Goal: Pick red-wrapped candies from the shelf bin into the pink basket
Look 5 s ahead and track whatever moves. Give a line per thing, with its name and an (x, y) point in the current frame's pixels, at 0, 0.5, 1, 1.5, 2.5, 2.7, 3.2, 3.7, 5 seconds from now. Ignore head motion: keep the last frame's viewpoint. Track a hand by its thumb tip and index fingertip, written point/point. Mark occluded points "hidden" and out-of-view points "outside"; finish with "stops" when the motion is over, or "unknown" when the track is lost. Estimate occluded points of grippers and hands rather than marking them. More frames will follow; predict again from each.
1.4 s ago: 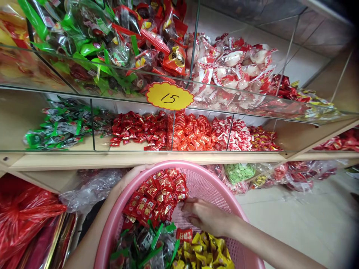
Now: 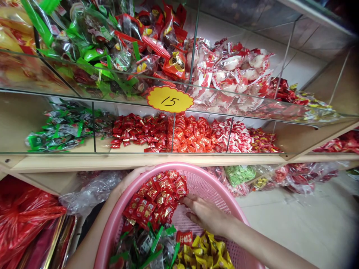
red-wrapped candy: hidden hidden hidden hidden (205, 146) (190, 201) (184, 224) stops

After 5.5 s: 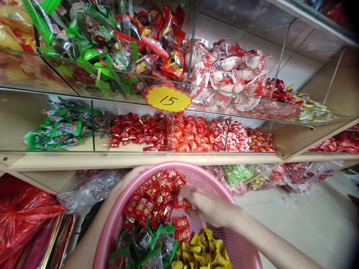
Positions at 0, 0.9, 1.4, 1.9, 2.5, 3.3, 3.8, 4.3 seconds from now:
red-wrapped candy: (183, 203) (181, 213) stops
red-wrapped candy: hidden hidden hidden (202, 152) (195, 202) (190, 208) (189, 205) (193, 204)
left hand: (154, 169)/(162, 174) (154, 170)/(162, 173) (153, 169)/(160, 170) (155, 169)/(162, 172) (153, 165)/(159, 167) (154, 169)/(162, 172) stops
right hand: (192, 207)/(183, 204) (195, 153)/(193, 154) (192, 144)/(199, 143) (199, 150)/(205, 158) (205, 205)/(202, 207) (200, 208)/(199, 209) (199, 203)/(196, 206) (199, 172)/(199, 175)

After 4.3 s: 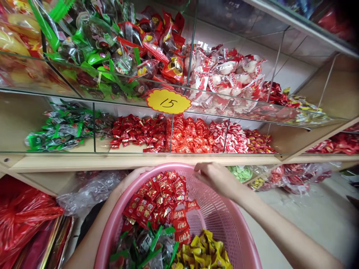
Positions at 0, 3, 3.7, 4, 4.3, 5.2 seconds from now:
red-wrapped candy: hidden (197, 143) (191, 201) (193, 198) stops
right hand: (199, 174)/(199, 176) (198, 149)/(196, 145) (198, 197)/(195, 199) (198, 190)/(197, 193) (191, 151)/(188, 150) (196, 149)/(194, 144)

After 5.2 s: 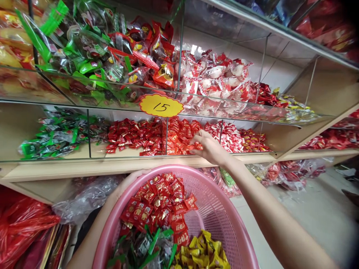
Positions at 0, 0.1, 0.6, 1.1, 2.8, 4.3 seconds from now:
red-wrapped candy: (196, 146) (199, 149) (187, 217) (178, 226) stops
red-wrapped candy: hidden hidden hidden hidden (192, 137) (181, 232)
right hand: (192, 151)/(189, 146) (194, 154)/(193, 148) (189, 229)/(186, 220) (185, 234)/(187, 229) (189, 136)/(190, 135) (185, 148)/(183, 146)

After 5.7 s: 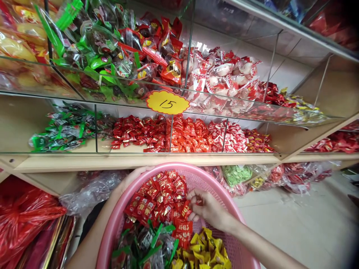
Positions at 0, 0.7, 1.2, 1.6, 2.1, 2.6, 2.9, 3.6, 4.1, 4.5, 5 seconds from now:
red-wrapped candy: (186, 209) (177, 215) stops
red-wrapped candy: hidden hidden (184, 142) (189, 152) (183, 200) (179, 204) stops
red-wrapped candy: hidden hidden hidden hidden hidden hidden hidden hidden hidden (188, 146) (195, 156)
right hand: (188, 205)/(189, 200) (189, 185)/(189, 189) (184, 140)/(183, 140) (198, 152)/(197, 154) (189, 197)/(194, 200) (185, 201)/(188, 205) (185, 201)/(189, 208) (201, 214)/(197, 217) (202, 178)/(199, 182) (189, 145)/(187, 145) (204, 153)/(204, 156)

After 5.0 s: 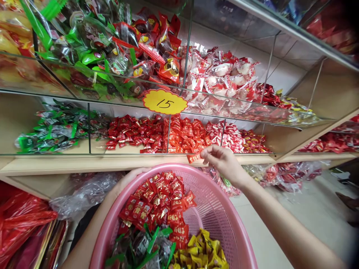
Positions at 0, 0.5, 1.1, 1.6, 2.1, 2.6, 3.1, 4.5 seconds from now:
red-wrapped candy: (194, 158) (191, 197) (188, 193) stops
red-wrapped candy: hidden hidden hidden (172, 148) (174, 148) (188, 145) (176, 207) (174, 217)
right hand: (202, 154)/(202, 158) (197, 189)/(199, 195) (194, 171)/(191, 173) (172, 148)/(178, 145) (172, 149)/(178, 150) (185, 145)/(188, 143) (180, 220)/(182, 217) (176, 148)/(176, 143)

